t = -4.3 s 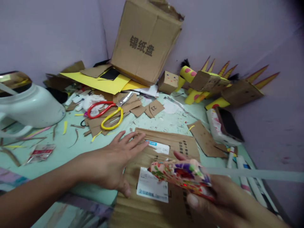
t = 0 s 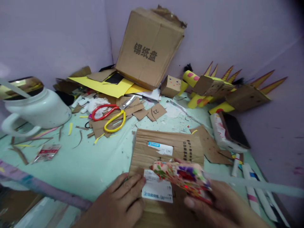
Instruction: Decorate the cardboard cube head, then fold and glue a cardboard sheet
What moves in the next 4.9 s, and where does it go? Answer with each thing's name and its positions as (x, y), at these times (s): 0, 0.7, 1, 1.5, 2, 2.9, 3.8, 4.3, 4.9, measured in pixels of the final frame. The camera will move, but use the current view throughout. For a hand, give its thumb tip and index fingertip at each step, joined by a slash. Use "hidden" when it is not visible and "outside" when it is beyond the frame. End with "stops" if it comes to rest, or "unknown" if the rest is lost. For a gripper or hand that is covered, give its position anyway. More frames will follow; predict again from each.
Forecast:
floral-patterned hot glue gun: (183, 176) (157, 168) (156, 167) (157, 167) (166, 169) (180, 174) (199, 179) (208, 181) (207, 179)
left hand: (139, 205)/(139, 205) (145, 213)/(143, 201) (143, 211)/(143, 201) (144, 211)/(143, 202) (145, 218)/(143, 206) (142, 217)/(145, 204) (124, 218)/(145, 203) (124, 216)/(145, 204) (121, 217)/(144, 202)
right hand: (182, 193)/(173, 185) (155, 184)/(150, 176) (156, 182)/(149, 175) (157, 180)/(149, 172) (167, 185)/(160, 184) (179, 189)/(177, 195) (203, 195)/(203, 201) (210, 195)/(214, 203) (210, 198)/(200, 190)

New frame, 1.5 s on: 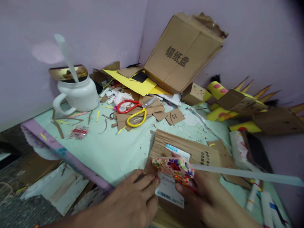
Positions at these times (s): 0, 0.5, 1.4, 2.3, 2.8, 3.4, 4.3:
floral-patterned hot glue gun: (175, 169) (184, 174) (197, 182) (216, 192) (225, 197) (224, 195) (233, 202)
left hand: (158, 207)/(156, 198) (159, 213)/(155, 202) (154, 211)/(156, 201) (140, 207)/(158, 199) (140, 205)/(159, 200) (137, 205)/(157, 199) (138, 209)/(157, 200)
right hand: (175, 181)/(165, 172) (184, 189)/(175, 186) (196, 196)/(191, 201) (220, 208)/(217, 215) (227, 211)/(229, 220) (227, 214)/(215, 204) (232, 214)/(235, 225)

